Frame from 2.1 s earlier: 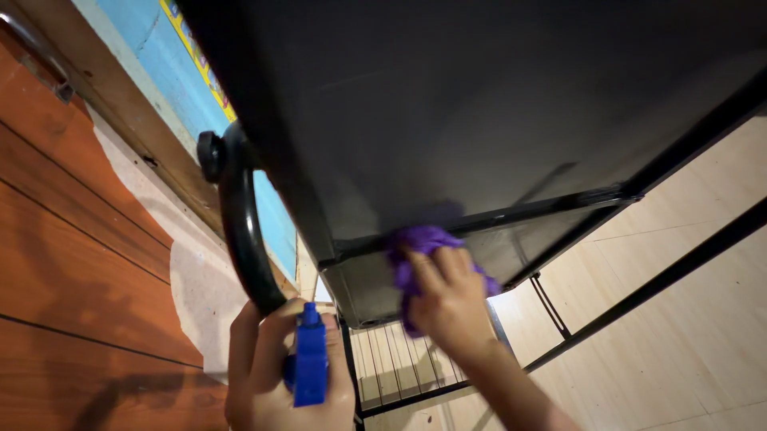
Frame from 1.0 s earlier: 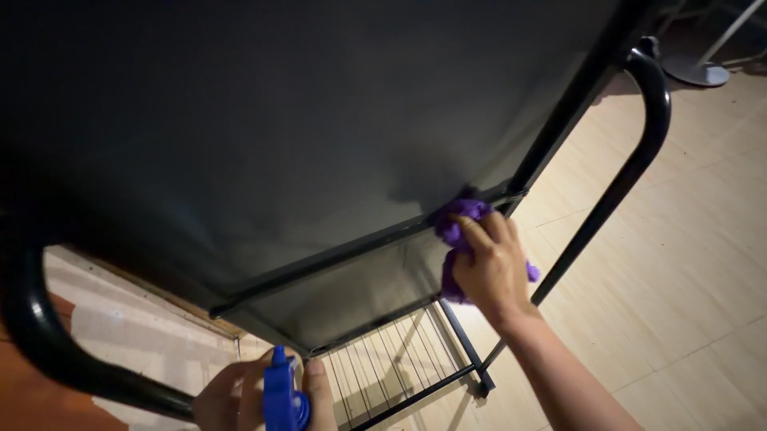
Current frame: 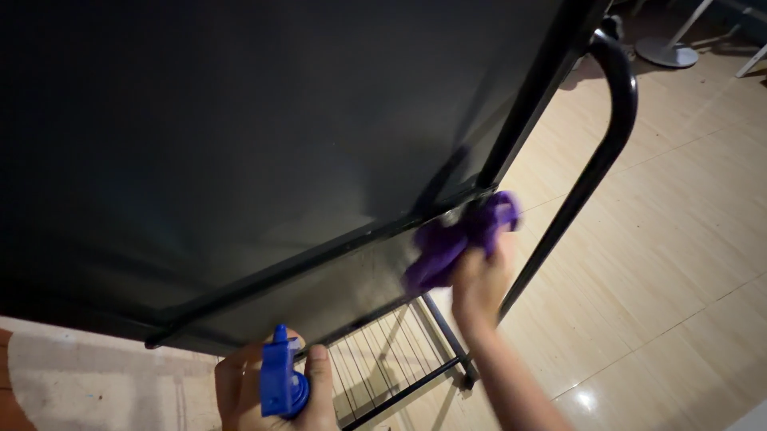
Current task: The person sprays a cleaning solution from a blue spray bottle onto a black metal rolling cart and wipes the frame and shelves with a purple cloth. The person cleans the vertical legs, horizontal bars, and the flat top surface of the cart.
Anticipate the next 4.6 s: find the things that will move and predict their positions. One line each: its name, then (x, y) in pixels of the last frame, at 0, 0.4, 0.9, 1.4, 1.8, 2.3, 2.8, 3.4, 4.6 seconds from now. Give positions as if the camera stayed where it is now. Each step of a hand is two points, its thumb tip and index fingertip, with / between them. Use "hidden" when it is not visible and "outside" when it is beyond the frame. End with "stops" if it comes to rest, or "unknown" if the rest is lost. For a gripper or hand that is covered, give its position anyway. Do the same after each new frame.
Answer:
clear spray bottle with blue trigger head: (285, 387) (339, 354) (380, 332) (354, 334) (323, 339) (348, 326) (254, 399) (164, 399) (160, 397)
purple cloth: (461, 241) (398, 295) (454, 339) (443, 336) (440, 281) (462, 234) (349, 245) (382, 221) (254, 269)
left hand: (319, 353)/(293, 342) (364, 325)/(338, 309) (431, 302)/(409, 278) (384, 307)/(353, 286) (345, 326)/(314, 308) (360, 314)/(328, 293) (227, 358)/(195, 349) (186, 343)/(137, 348) (177, 350)/(134, 350)
right hand: (472, 239)/(468, 219) (414, 296)/(404, 268) (464, 341)/(452, 324) (457, 337)/(444, 320) (457, 281)/(447, 270) (470, 229)/(467, 217) (348, 265)/(355, 225) (365, 239)/(382, 198) (219, 323)/(202, 289)

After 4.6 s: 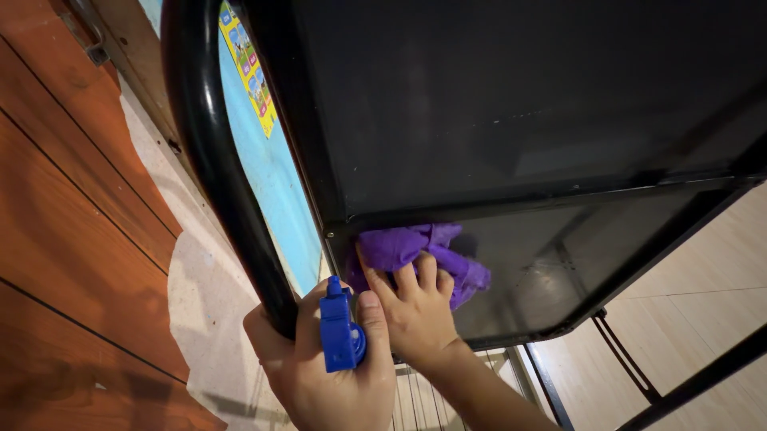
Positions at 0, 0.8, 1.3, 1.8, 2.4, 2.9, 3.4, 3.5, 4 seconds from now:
clear spray bottle with blue trigger head: (343, 341) (336, 341) (340, 325) (338, 263) (352, 223) (447, 233) (590, 220) (611, 221) (681, 207)
purple cloth: (419, 256) (417, 258) (422, 248) (424, 215) (443, 190) (650, 194) (692, 207) (680, 219) (657, 265)
left hand: (369, 297)/(330, 283) (361, 295)/(326, 284) (365, 285)/(331, 267) (358, 231)/(326, 226) (373, 194)/(335, 189) (468, 216)/(442, 209) (627, 215)/(600, 190) (645, 217)/(616, 201) (702, 215)/(684, 197)
right hand: (370, 303)/(368, 260) (366, 298)/(361, 260) (375, 288)/(371, 254) (384, 244)/(367, 216) (418, 217)/(390, 188) (611, 216)/(623, 165) (663, 216)/(705, 162) (652, 229)/(689, 177) (658, 272)/(681, 225)

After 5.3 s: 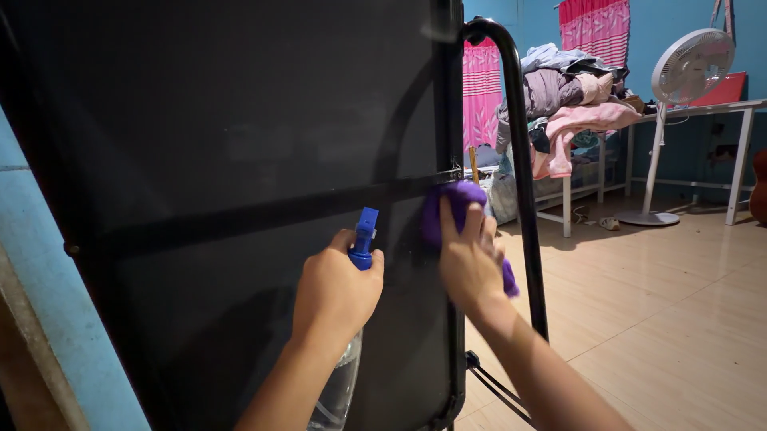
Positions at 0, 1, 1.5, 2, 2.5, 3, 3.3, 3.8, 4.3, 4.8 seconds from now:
clear spray bottle with blue trigger head: (358, 265) (361, 278) (362, 289) (355, 291) (336, 298) (310, 300) (302, 301) (261, 303) (233, 311) (202, 321)
purple cloth: (461, 225) (455, 282) (461, 293) (454, 235) (419, 299) (378, 259) (422, 253) (333, 244) (416, 231) (295, 277)
left hand: (376, 251)/(361, 243) (378, 267)/(364, 262) (379, 277)/(362, 271) (372, 278)/(358, 275) (353, 284)/(340, 281) (332, 285)/(320, 280) (321, 286)/(311, 289) (287, 278)/(279, 290) (259, 286)/(250, 287) (233, 291)/(223, 301)
right hand: (454, 253)/(447, 203) (453, 306)/(449, 254) (461, 315)/(460, 270) (443, 268)/(443, 213) (407, 325)/(395, 277) (350, 281)/(347, 232) (411, 280)/(411, 223) (297, 273)/(309, 208) (398, 253)/(413, 195) (261, 316)/(249, 282)

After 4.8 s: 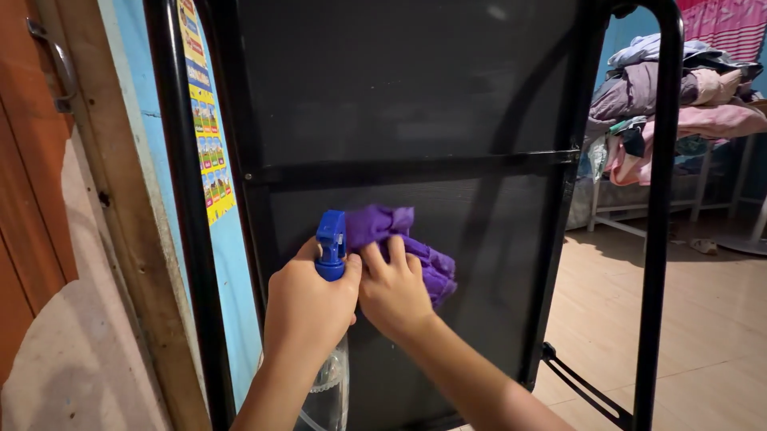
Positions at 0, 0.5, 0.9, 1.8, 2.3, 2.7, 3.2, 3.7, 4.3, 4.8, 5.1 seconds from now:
clear spray bottle with blue trigger head: (330, 273) (312, 282) (295, 291) (284, 294) (288, 297) (287, 295) (276, 297) (413, 323) (428, 325) (330, 396) (277, 396)
purple cloth: (395, 248) (463, 230) (361, 223) (341, 221) (387, 299) (436, 221) (449, 283) (482, 387) (516, 360) (471, 296) (400, 313)
left hand: (360, 250)/(345, 259) (342, 261)/(318, 258) (325, 265)/(311, 264) (316, 270)/(303, 267) (313, 274)/(302, 276) (315, 273)/(302, 278) (311, 273)/(297, 287) (425, 316)/(412, 307) (439, 321)/(426, 315) (359, 351)/(336, 342) (302, 351)/(272, 340)
right hand: (361, 279)/(354, 246) (441, 254)/(460, 195) (325, 256)/(313, 202) (314, 271)/(307, 250) (363, 345)/(342, 328) (417, 255)/(401, 199) (443, 315)/(418, 285) (476, 420)/(438, 387) (516, 379)/(497, 331) (455, 314)/(469, 261) (389, 350)/(374, 313)

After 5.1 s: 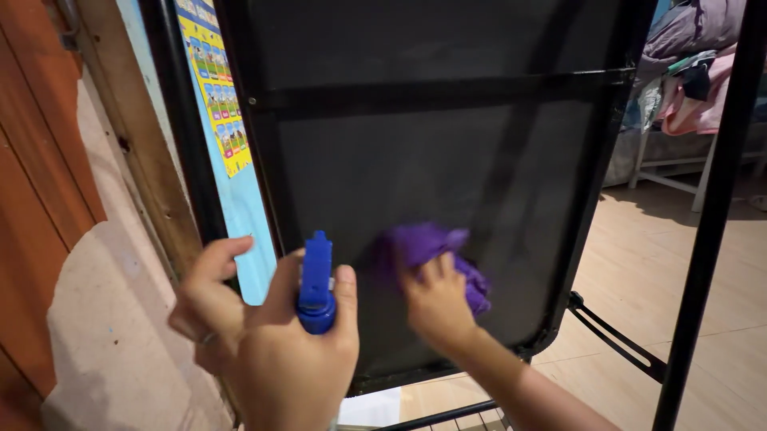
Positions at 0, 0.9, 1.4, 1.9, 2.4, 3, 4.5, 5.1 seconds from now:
clear spray bottle with blue trigger head: (316, 320) (270, 284) (265, 292) (262, 294) (259, 294) (249, 298) (245, 294) (247, 292)
purple cloth: (431, 259) (388, 317) (349, 210) (378, 330) (339, 199) (369, 306) (412, 303) (483, 165)
left hand: (339, 280)/(309, 267) (289, 264)/(271, 248) (289, 280)/(278, 263) (287, 281)/(277, 267) (283, 281)/(272, 265) (276, 285)/(263, 264) (278, 284)/(266, 263) (280, 281)/(263, 258)
right hand: (419, 294)/(405, 257) (363, 351)/(346, 332) (340, 244)/(314, 198) (340, 376)/(325, 358) (312, 255)/(294, 229) (341, 353)/(328, 342) (399, 344)/(383, 332) (460, 207)/(435, 169)

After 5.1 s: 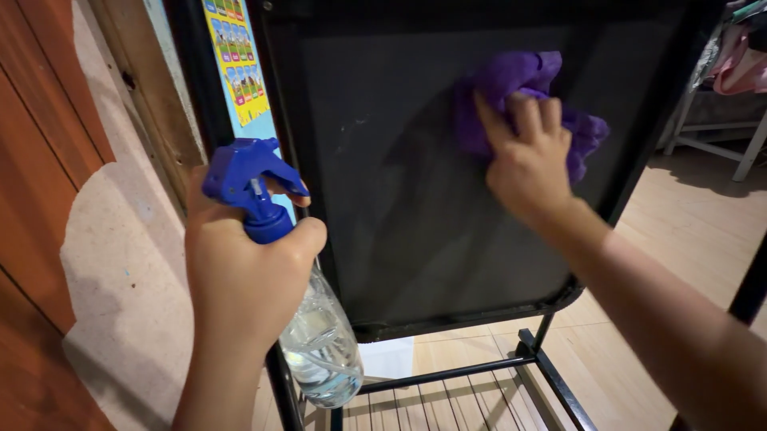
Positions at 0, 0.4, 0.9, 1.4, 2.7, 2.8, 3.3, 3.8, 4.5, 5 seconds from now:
clear spray bottle with blue trigger head: (273, 233) (272, 234) (296, 238) (417, 282) (518, 262) (519, 268) (543, 287) (553, 295) (514, 307) (462, 325)
purple cloth: (527, 114) (495, 274) (597, 105) (542, 247) (659, 146) (629, 199) (557, 336) (563, 368) (578, 383) (569, 392)
left hand: (307, 225)/(290, 198) (307, 227)/(290, 201) (330, 230)/(309, 194) (424, 257)/(396, 221) (531, 260)/(521, 231) (529, 265)/(521, 235) (559, 281)/(547, 261) (570, 288)/(553, 277) (531, 299)/(510, 295) (481, 314)/(464, 308)
right hand: (497, 162)/(472, 119) (480, 305)/(459, 292) (567, 151)/(548, 94) (535, 270)/(519, 229) (644, 176)/(655, 113) (620, 219)/(628, 163) (563, 346)/(551, 309) (568, 382)/(551, 338) (580, 385)/(572, 347) (572, 393)/(563, 353)

